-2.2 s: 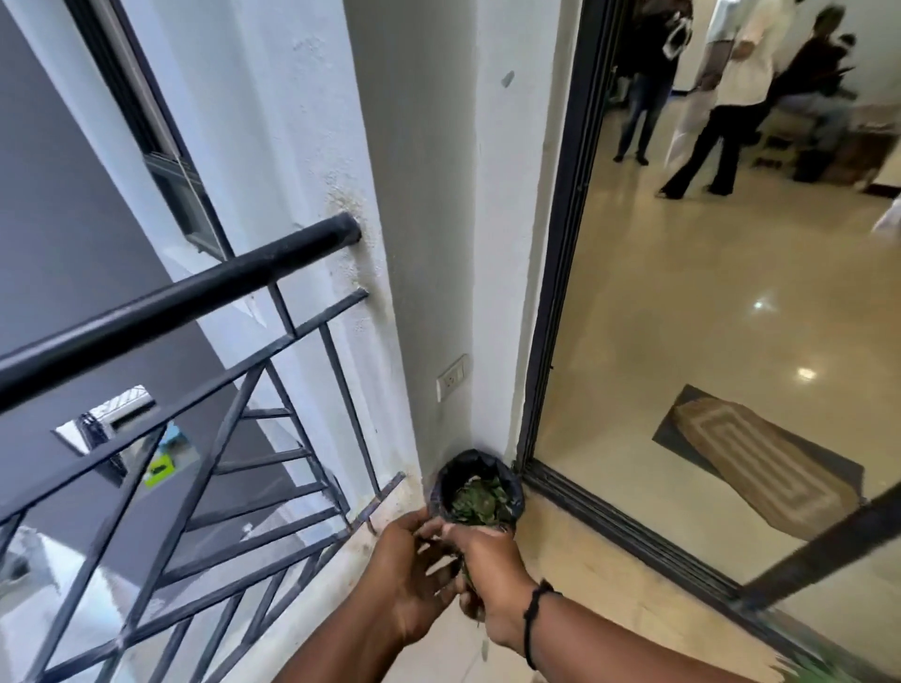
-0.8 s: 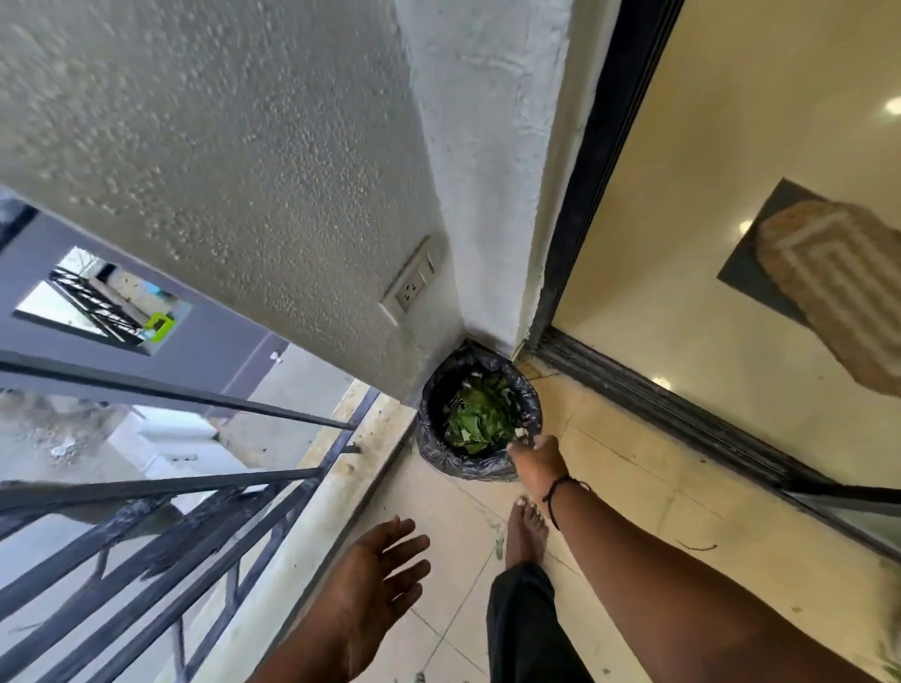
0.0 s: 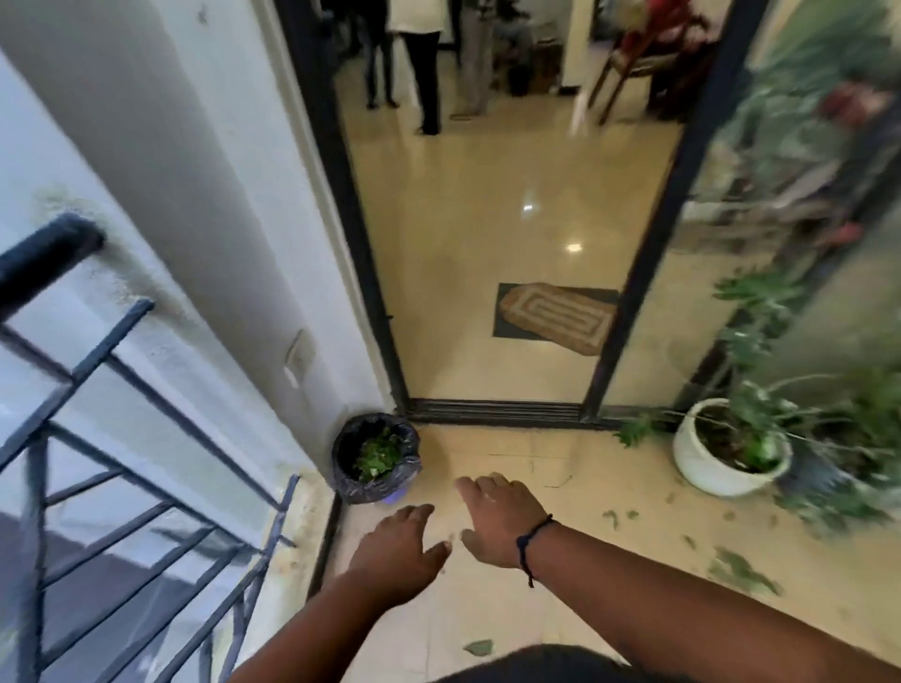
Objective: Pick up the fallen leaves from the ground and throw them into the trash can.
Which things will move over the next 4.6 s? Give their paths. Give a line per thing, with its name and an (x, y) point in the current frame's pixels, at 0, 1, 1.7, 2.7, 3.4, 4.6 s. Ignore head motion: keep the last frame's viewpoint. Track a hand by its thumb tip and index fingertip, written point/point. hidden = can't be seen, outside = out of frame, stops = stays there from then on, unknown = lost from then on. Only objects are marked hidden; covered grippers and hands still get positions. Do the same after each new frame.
left hand: (452, 537)/(433, 496) outside outside outside outside outside
right hand: (463, 527)/(460, 477) outside outside unknown

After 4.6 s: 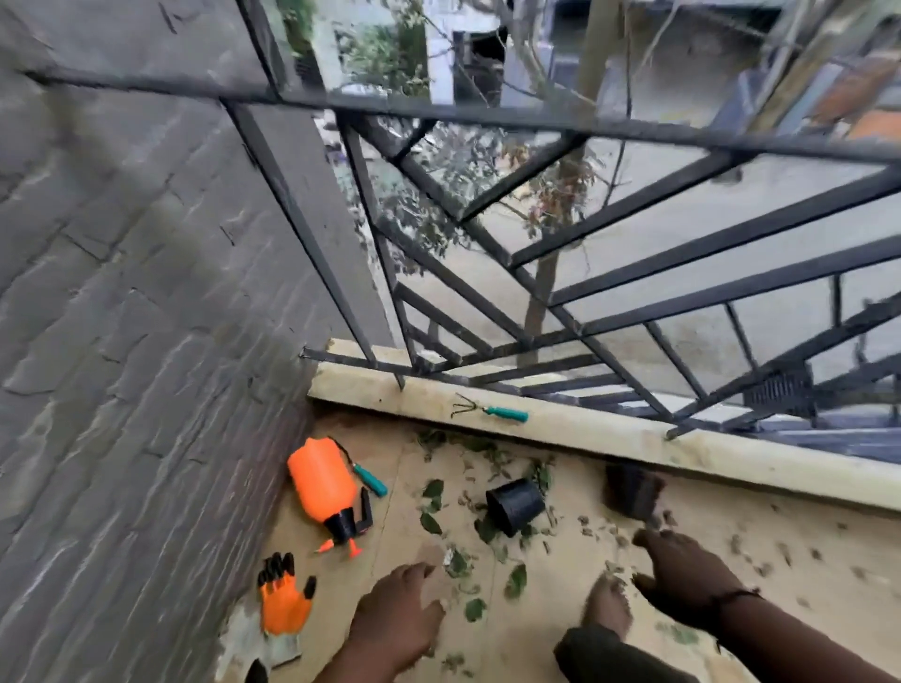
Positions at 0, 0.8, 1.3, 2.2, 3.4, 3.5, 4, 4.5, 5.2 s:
black plastic pot: (515, 506) (515, 506) (519, 501) (603, 482) (615, 490) stops
bunch of green leaves: hidden hidden hidden hidden hidden hidden (537, 509) (478, 544) (433, 543)
left hand: (444, 594)/(424, 553) (477, 635)/(461, 613) (481, 578)/(465, 560) (506, 578)/(491, 560) (490, 568)/(477, 552) (485, 566)/(474, 550) (479, 531)/(481, 535) (464, 521)/(479, 528) (428, 520)/(442, 529)
right hand: (627, 572)/(629, 534) (509, 538)/(516, 521) (522, 523)/(514, 486) (614, 498)/(582, 477) (544, 508)/(535, 495) (541, 503)/(540, 497) (531, 518)/(543, 512) (485, 546)/(486, 548) (504, 523)/(513, 528)

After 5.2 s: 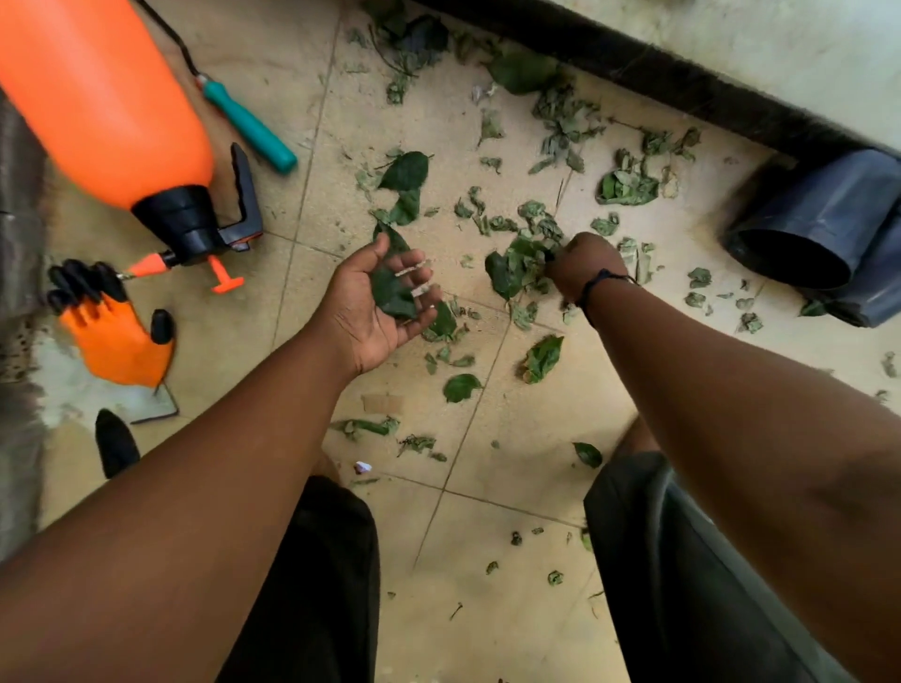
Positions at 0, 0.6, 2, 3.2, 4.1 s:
bunch of green leaves: (391, 289) (395, 307) (304, 288) (287, 333) (299, 311)
left hand: (383, 238)/(416, 262) (374, 251)/(418, 266) (259, 245)/(302, 248) (244, 270)/(296, 276) (265, 260)/(298, 264)
right hand: (547, 259)/(561, 269) (404, 322)/(414, 317) (366, 231)/(387, 240) (374, 251)/(391, 237) (298, 256)/(322, 261)

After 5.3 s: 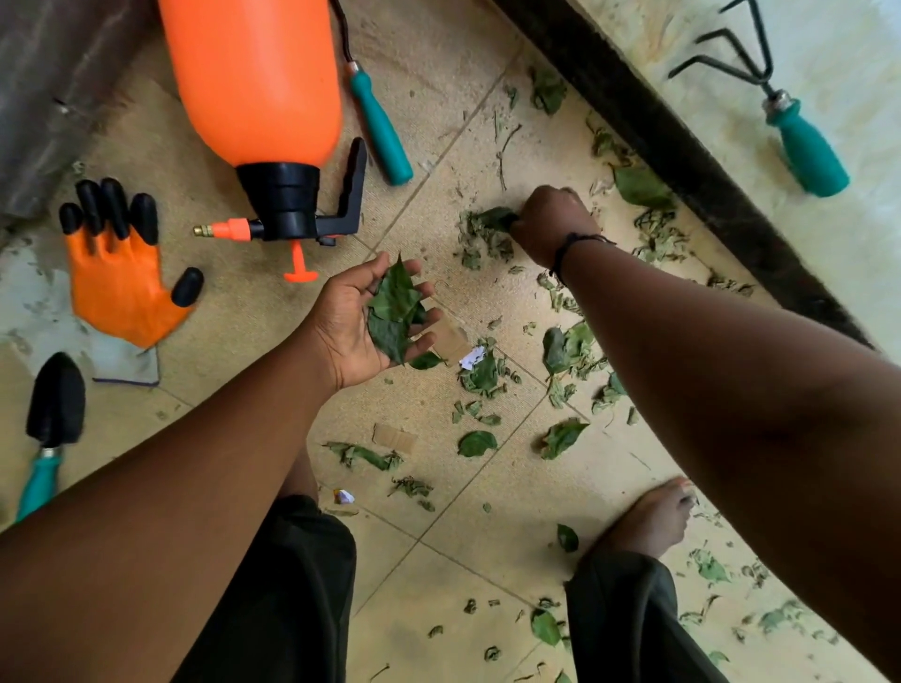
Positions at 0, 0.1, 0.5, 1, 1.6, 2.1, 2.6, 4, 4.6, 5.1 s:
bunch of green leaves: (394, 310) (401, 303) (451, 287) (462, 277) (490, 332) (478, 348) (499, 356) (432, 337) (383, 323) (330, 315)
left hand: (386, 255)/(420, 267) (393, 250)/(426, 262) (430, 228)/(473, 236) (450, 217)/(497, 230) (483, 273)/(522, 286) (469, 289)/(511, 305) (490, 300)/(529, 317) (412, 280)/(462, 292) (363, 259)/(413, 271) (296, 249)/(357, 253)
right hand: (506, 213)/(526, 221) (512, 229)/(527, 248) (501, 253)/(522, 260) (656, 227)/(643, 210) (515, 354)/(540, 345) (560, 352)/(568, 333) (593, 403)/(606, 396) (579, 357)/(593, 348) (482, 373)/(506, 367) (519, 344)/(532, 348)

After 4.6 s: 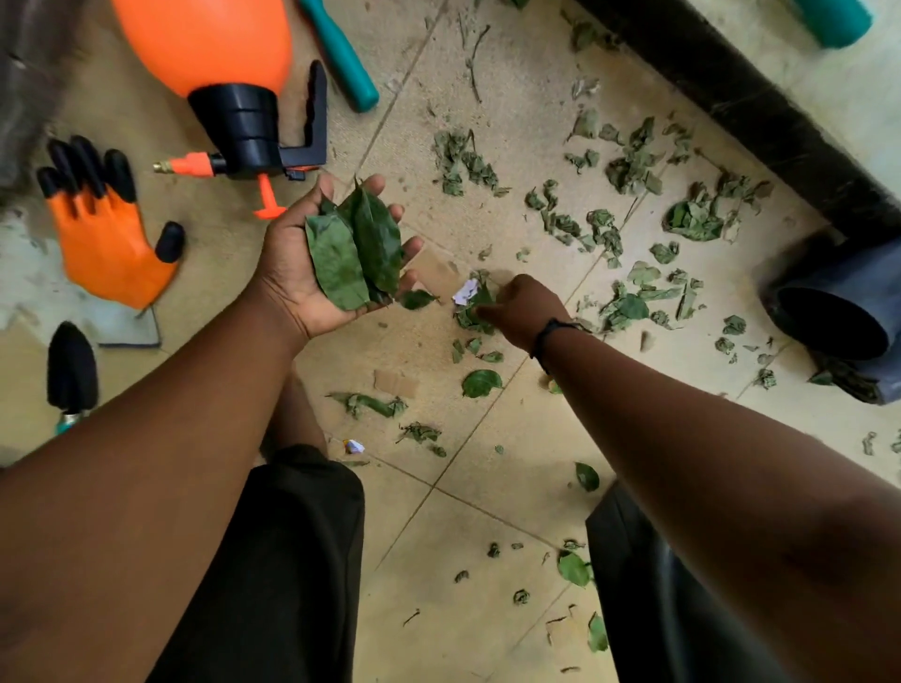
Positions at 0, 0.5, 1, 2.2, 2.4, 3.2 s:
bunch of green leaves: (353, 248) (297, 242) (278, 245) (590, 257) (584, 275) (551, 284)
left hand: (324, 179)/(377, 186) (251, 172)/(314, 171) (233, 178)/(296, 177) (573, 187)/(631, 204) (571, 209)/(624, 229) (537, 217)/(588, 235)
right hand: (474, 307)/(501, 301) (509, 268)/(523, 272) (403, 285)/(401, 259) (644, 318)/(657, 326) (623, 307)/(636, 310) (647, 312)/(649, 312)

